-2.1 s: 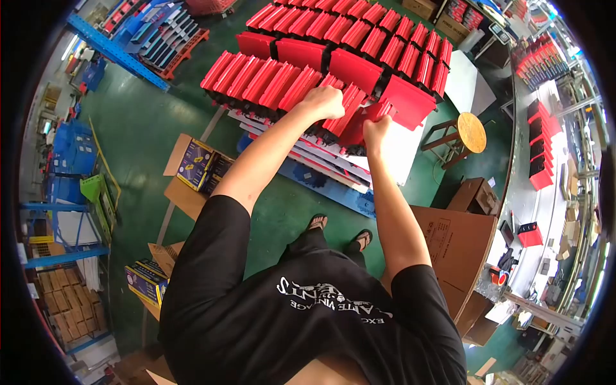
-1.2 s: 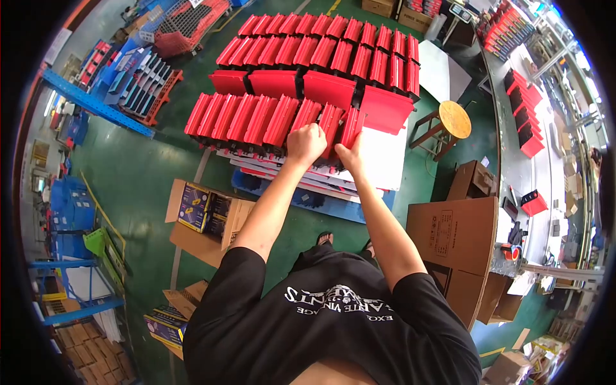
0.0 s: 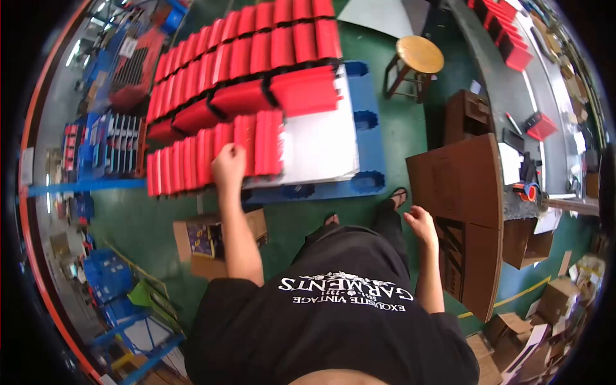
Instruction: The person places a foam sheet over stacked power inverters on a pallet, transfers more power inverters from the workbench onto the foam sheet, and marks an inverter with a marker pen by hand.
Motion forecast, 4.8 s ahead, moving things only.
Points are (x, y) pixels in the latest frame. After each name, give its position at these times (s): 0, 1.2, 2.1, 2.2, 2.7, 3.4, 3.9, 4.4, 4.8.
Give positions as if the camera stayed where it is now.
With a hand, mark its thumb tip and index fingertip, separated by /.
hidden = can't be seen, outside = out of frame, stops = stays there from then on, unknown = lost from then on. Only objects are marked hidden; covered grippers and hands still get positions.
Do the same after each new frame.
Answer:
red power inverter: (518, 58) (518, 58) (490, 55) (475, 58) (396, 135) (294, 138) stops
red power inverter: hidden (518, 32) (524, 31) (526, 48) (461, 122) (321, 138) (317, 128) (321, 132) (321, 132)
left hand: (237, 146)/(233, 145) (526, 59)/(525, 65) (495, 54)/(499, 60) (481, 59)/(486, 65) (401, 137)/(403, 152) (284, 141)/(278, 148) (287, 136)/(280, 148) (329, 138)/(308, 115) (329, 133)/(301, 108)
right hand: (405, 215)/(411, 208) (529, 42)/(529, 41) (533, 46)/(535, 45) (535, 57)/(538, 59) (477, 117)/(478, 117) (312, 135)/(317, 137) (305, 135)/(312, 135) (330, 195)/(327, 167) (449, 183)/(445, 165)

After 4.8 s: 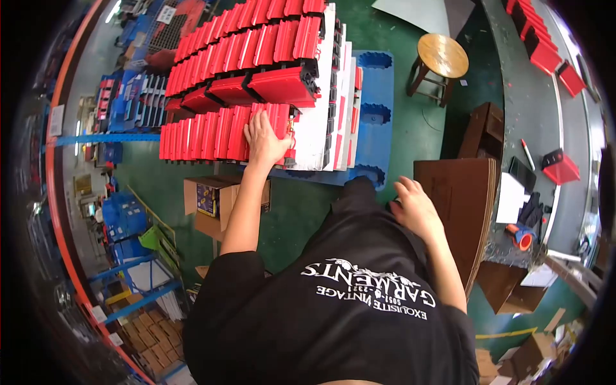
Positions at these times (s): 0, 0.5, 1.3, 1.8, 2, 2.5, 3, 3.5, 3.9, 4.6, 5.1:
red power inverter: (545, 58) (545, 58) (530, 60) (517, 62) (511, 63) (404, 159) (345, 164) (302, 129) stops
right hand: (396, 206)/(399, 184) (444, 187)/(448, 168) unknown

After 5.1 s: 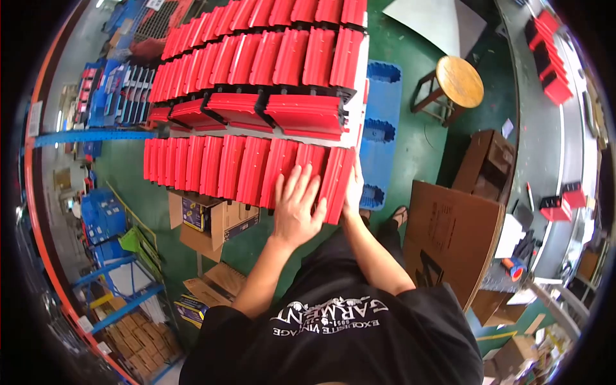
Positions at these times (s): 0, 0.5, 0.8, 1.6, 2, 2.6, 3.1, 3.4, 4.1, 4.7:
red power inverter: (336, 184) (325, 174) (327, 176) (330, 185) hidden hidden hidden hidden hidden hidden
red power inverter: (574, 195) (574, 195) (574, 195) (574, 195) (574, 195) (574, 195) (574, 195) (574, 195) (578, 243) (577, 159)
left hand: (324, 201)/(316, 178) (308, 190)/(304, 178) (309, 193)/(303, 180) (319, 198)/(309, 180) (354, 159)/(355, 136) (454, 162)/(458, 147) (436, 108)/(429, 105) (451, 89)/(447, 91) (495, 82)/(487, 80) (509, 82)/(501, 81)
right hand: (348, 164)/(349, 148) (345, 154)/(335, 143) (344, 155)/(339, 140) (394, 183)/(387, 180) (409, 247)/(409, 247) (478, 232)/(475, 225) (541, 164)/(536, 161) (582, 206)/(581, 208) (570, 251)/(570, 262) (569, 168)/(574, 181)

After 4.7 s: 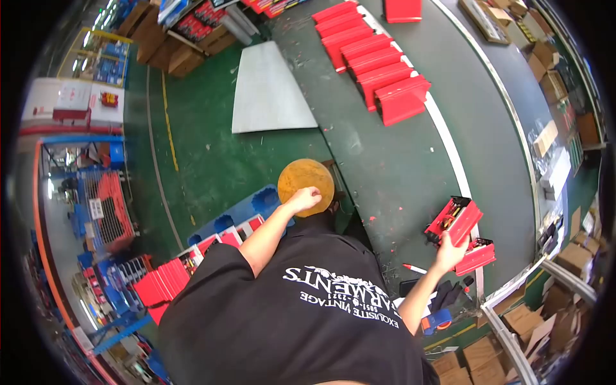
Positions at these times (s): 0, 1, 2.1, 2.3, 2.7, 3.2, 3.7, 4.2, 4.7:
white foam sheet: (269, 91) (269, 91) (237, 110) (212, 121) (161, 185) (138, 228) (161, 263) (199, 322) (191, 323)
left hand: (318, 197)/(317, 193) (278, 149)/(280, 150) (245, 123)/(249, 122) (237, 153)/(240, 150) (210, 253)/(206, 245) (217, 354)/(196, 343) outside outside/(240, 382) (234, 379)/(235, 375)
right hand: (449, 232)/(469, 232) (296, 95)/(292, 75) (302, 90)/(293, 76) (300, 90)/(294, 77) (265, 189)/(280, 190) (203, 243)/(207, 243) (147, 244)/(147, 230) (138, 275)/(133, 265) (131, 278)/(127, 274)

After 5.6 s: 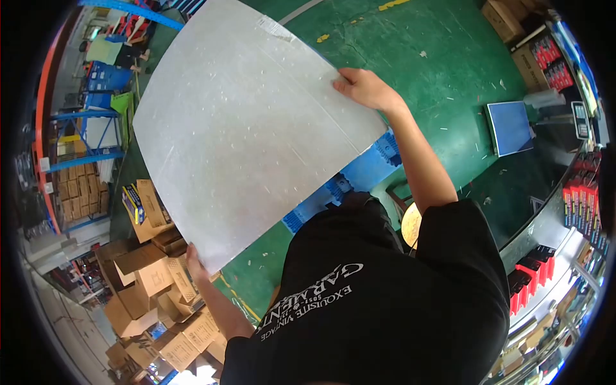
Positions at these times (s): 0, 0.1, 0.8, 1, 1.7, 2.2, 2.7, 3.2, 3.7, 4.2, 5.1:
white foam sheet: (245, 135) (247, 130) (238, 122) (237, 121) (246, 125) (232, 132) stops
left hand: (190, 244)/(194, 238) (193, 246)/(197, 239) (190, 241)/(197, 237) (191, 241)/(196, 239) (191, 242)/(196, 239) (176, 257)/(188, 250) (198, 241)/(210, 227) (193, 241)/(206, 229) (199, 238)/(207, 226) (258, 254)/(258, 253) (361, 245)/(359, 242)
right hand: (334, 82)/(335, 78) (337, 86)/(336, 82) (373, 121)/(374, 114) (373, 122)/(374, 115) (376, 96)/(372, 98) (418, 77)/(416, 77) (410, 168)/(408, 171) (334, 242)/(337, 241) (326, 225)/(332, 221) (361, 262)/(361, 266) (416, 350)/(419, 346)

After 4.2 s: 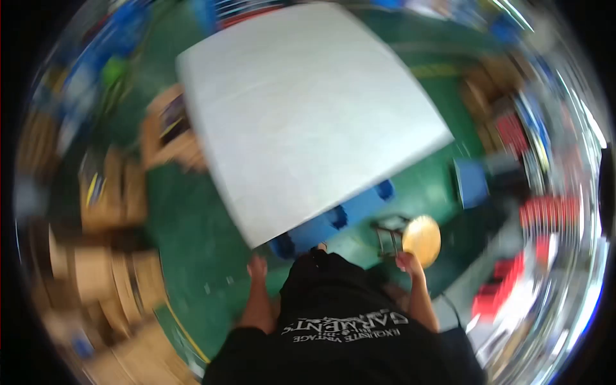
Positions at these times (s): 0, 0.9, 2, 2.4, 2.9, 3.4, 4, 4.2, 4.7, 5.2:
red power inverter: hidden (460, 384) outside (449, 348) (426, 358) (412, 355) (412, 355) (412, 355) (412, 355) hidden
red power inverter: hidden (484, 305) (484, 305) (484, 305) (484, 305) (484, 305) (484, 304) (483, 302) (481, 299) (469, 276)
left hand: (264, 258)/(263, 259) (390, 243)/(386, 242) (430, 255)/(425, 252) (440, 256)/(435, 255) (408, 226)/(400, 224) (403, 227)/(399, 230) (498, 313)/(488, 315) (497, 311)/(489, 316) (497, 302)/(493, 310) (481, 274)/(478, 281)
right hand: (399, 253)/(397, 258) (457, 326)/(456, 325) outside (469, 355)/(465, 355) (460, 337)/(456, 344) (515, 307)/(518, 303) (501, 305)/(505, 302) (501, 303)/(505, 302) (501, 304)/(503, 303) (494, 303)/(496, 300)

